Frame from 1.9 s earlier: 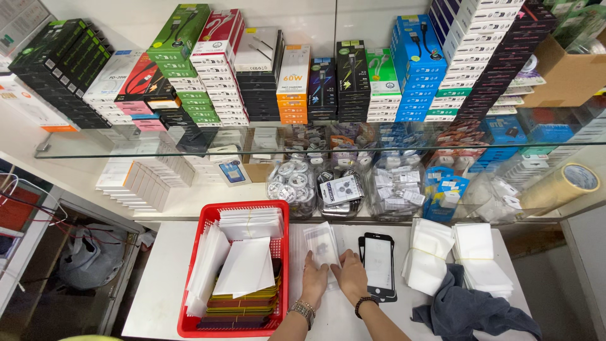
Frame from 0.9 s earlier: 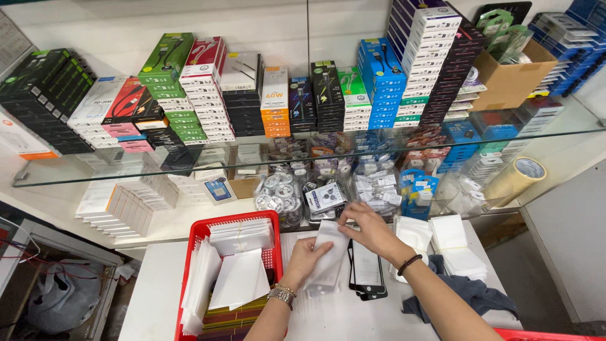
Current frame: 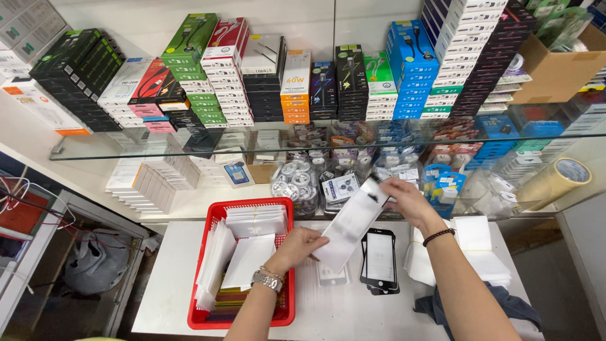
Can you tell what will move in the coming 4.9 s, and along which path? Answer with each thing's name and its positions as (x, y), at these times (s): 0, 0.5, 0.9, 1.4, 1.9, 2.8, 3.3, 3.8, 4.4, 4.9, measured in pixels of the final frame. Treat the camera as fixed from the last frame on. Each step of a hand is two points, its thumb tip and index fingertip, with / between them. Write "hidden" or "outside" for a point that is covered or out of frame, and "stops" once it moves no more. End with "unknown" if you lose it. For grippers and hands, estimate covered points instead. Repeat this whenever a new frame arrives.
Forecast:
black-framed glass screen protector: (361, 210) (380, 258) (383, 259) (383, 259) (383, 259) (383, 259) (383, 259) (383, 259) (383, 259) hidden
white translucent sleeve: (345, 234) (257, 255) (258, 258) (258, 258) (258, 258) (258, 258) (258, 258) (258, 258) (258, 258) hidden
black-framed glass screen protector: (332, 265) (332, 265) (332, 265) (329, 250) (336, 249) (348, 238) (349, 249) (347, 245) (355, 242) (379, 254)
white translucent sleeve: (332, 265) (332, 265) (332, 265) (329, 250) (336, 249) (348, 238) (350, 249) (347, 245) (352, 246) (265, 251)
left hand: (325, 241)/(322, 248) (247, 268)/(237, 267) (284, 246)/(273, 229) (334, 263)/(314, 249) (332, 233)/(334, 233) (348, 235)/(353, 236) (350, 244)/(347, 248) (348, 239)/(349, 240) (347, 243)/(349, 240) (263, 243)/(246, 234)
right hand: (384, 186)/(380, 190) (374, 236)/(375, 229) (342, 260)/(354, 244) (333, 262)/(346, 256) (351, 248)/(348, 241) (368, 213)/(367, 207) (368, 224)/(365, 225) (362, 220)/(364, 219) (371, 210)/(367, 214) (375, 220)/(375, 223)

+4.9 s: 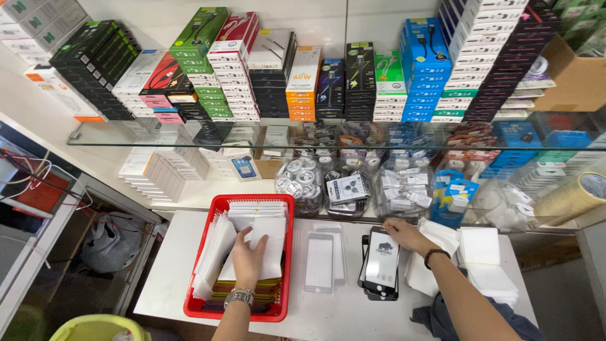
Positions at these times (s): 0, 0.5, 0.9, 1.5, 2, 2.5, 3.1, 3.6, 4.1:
white translucent sleeve: (266, 247) (254, 256) (254, 256) (254, 256) (254, 256) hidden hidden hidden hidden
black-framed glass screen protector: (319, 262) (319, 262) (325, 269) (346, 254) (362, 241) (388, 251) (386, 263) (389, 269) (389, 269)
white translucent sleeve: (319, 262) (319, 262) (325, 270) (347, 254) (345, 256) (276, 241) (252, 256) stops
black-framed glass screen protector: (334, 251) (334, 251) (334, 251) (334, 251) (334, 251) (334, 251) (330, 256) (319, 256) (344, 249)
white translucent sleeve: (334, 251) (334, 251) (334, 251) (334, 251) (334, 251) (334, 251) (330, 256) (319, 257) (344, 249)
left hand: (265, 239)/(250, 229) (309, 252)/(311, 238) (331, 257)/(325, 256) (346, 244)/(342, 249) (345, 246)/(343, 245) (271, 232)/(261, 224) (331, 256)/(316, 247) (322, 256)/(313, 253) (341, 242)/(340, 246)
right hand: (382, 224)/(381, 227) (339, 250)/(344, 246) (332, 259)/(338, 255) (370, 225)/(368, 226) (382, 207)/(381, 211) (394, 222)/(384, 214) (365, 251)/(367, 237) (334, 265)/(343, 253) (361, 221)/(358, 220)

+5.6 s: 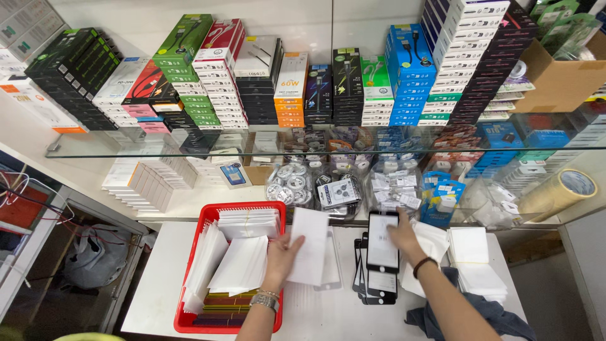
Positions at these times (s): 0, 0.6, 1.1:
black-framed glass screen protector: (383, 242) (381, 266) (383, 266)
white translucent sleeve: (307, 246) (248, 265) (248, 265)
screen protector in translucent sleeve: (329, 260) (329, 260) (319, 253)
left hand: (304, 237)/(303, 239) (309, 252)/(307, 237) (325, 250)/(319, 247)
right hand: (390, 223)/(403, 203) (364, 253)/(365, 237) (339, 248)/(341, 238)

